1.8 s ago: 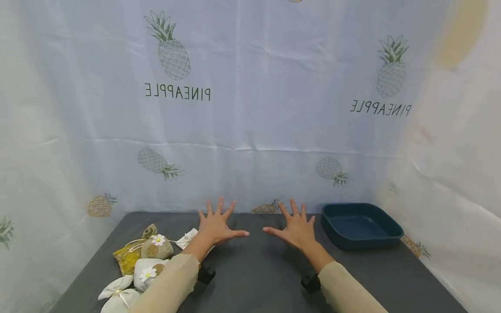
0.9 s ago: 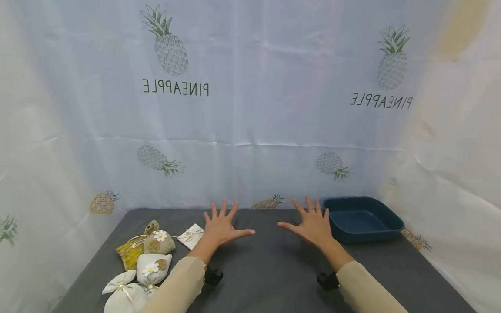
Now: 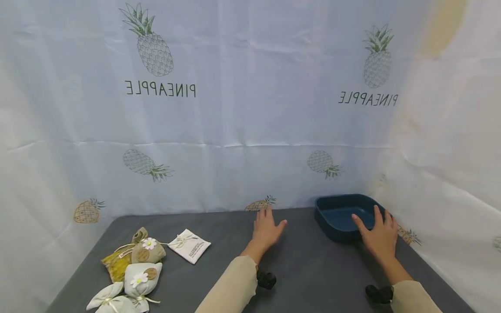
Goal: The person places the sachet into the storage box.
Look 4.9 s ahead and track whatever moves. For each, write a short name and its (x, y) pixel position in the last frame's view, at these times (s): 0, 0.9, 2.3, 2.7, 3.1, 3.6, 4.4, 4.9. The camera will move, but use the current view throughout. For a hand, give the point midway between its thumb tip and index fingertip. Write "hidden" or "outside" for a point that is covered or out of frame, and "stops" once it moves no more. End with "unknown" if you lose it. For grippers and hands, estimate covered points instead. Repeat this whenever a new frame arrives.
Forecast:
dark blue storage box: (352, 217) (340, 220) (274, 220) (255, 218) stops
flat white printed sachet: (189, 246) (189, 246) (189, 246) (189, 246) (189, 246) (189, 246) (191, 231) (189, 228)
left hand: (277, 214) (309, 217) (247, 223) (230, 222) (213, 223) (201, 240) (195, 230) (193, 228)
right hand: (369, 214) (372, 226) (302, 224) (283, 221) (278, 220) (278, 220) unknown

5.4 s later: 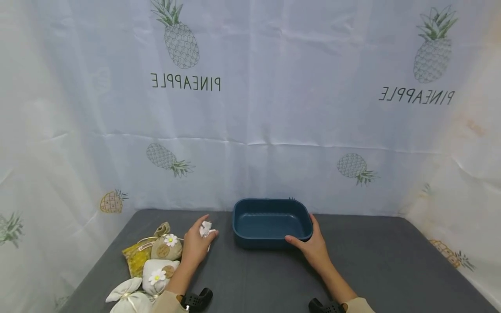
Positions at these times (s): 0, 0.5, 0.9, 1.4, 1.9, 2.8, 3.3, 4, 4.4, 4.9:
flat white printed sachet: (207, 230) (212, 220) (234, 201) (256, 204) (257, 211) (261, 227) (256, 227) stops
plump white sachet with ribbon: (130, 302) (130, 302) (130, 302) (130, 302) (130, 302) (130, 302) (130, 302) (130, 302) (130, 302) outside
left hand: (210, 225) (218, 212) (240, 196) (262, 204) (263, 215) (264, 220) (239, 211) (167, 261) (149, 299) (152, 311)

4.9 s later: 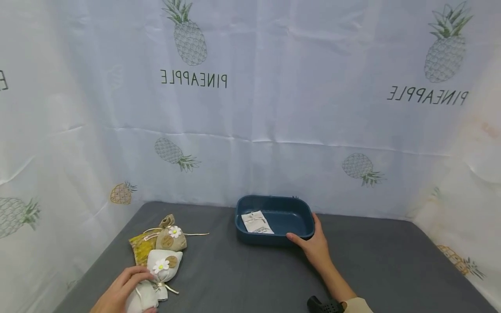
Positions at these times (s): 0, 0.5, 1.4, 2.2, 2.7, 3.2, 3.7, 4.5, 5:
plump white sachet with ribbon: (141, 296) (161, 279) (189, 259) (197, 266) (198, 261) (221, 242) (250, 214) (267, 211) (267, 217)
white sachet with daisy: (164, 264) (175, 252) (193, 234) (199, 228) stops
left hand: (154, 298) (172, 278) (199, 263) (209, 275) (206, 268) (229, 247) (257, 219) (272, 219) (273, 224)

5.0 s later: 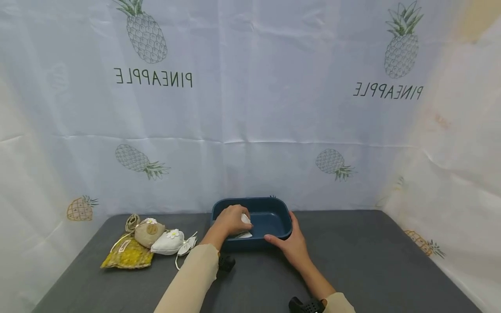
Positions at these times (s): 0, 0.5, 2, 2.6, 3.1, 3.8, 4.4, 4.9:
plump white sachet with ribbon: (244, 220) (245, 222) (227, 226) stops
white sachet with daisy: (168, 243) (168, 243) (168, 243) (178, 242) (184, 241) (188, 242) (186, 236) (197, 219)
left hand: (251, 227) (251, 226) (189, 225) (192, 241) (198, 241) (197, 246) (194, 240) (207, 221)

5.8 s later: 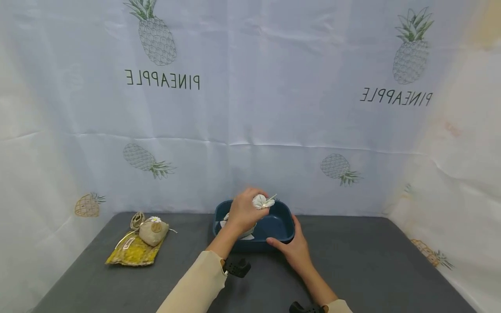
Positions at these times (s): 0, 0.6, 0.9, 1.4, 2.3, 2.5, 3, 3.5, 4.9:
white sachet with daisy: (260, 202) (269, 215) (263, 224) (258, 229) (251, 230) stops
left hand: (268, 205) (275, 221) (267, 233) (264, 238) (225, 214) (202, 213) (168, 207) (166, 217) (160, 227)

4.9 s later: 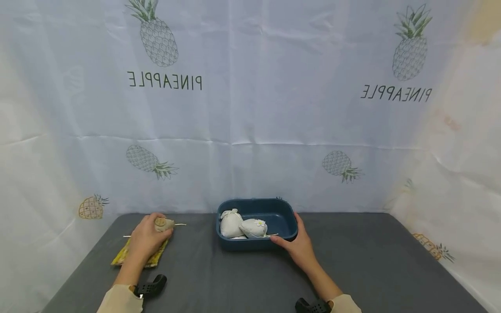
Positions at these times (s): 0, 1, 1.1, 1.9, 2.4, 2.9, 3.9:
tan burlap sachet with daisy: (163, 225) (195, 210) (202, 208) (254, 201) (261, 203) (263, 209) (261, 209)
left hand: (165, 227) (197, 208) (205, 207) (253, 204) (261, 209) (261, 212) (255, 210)

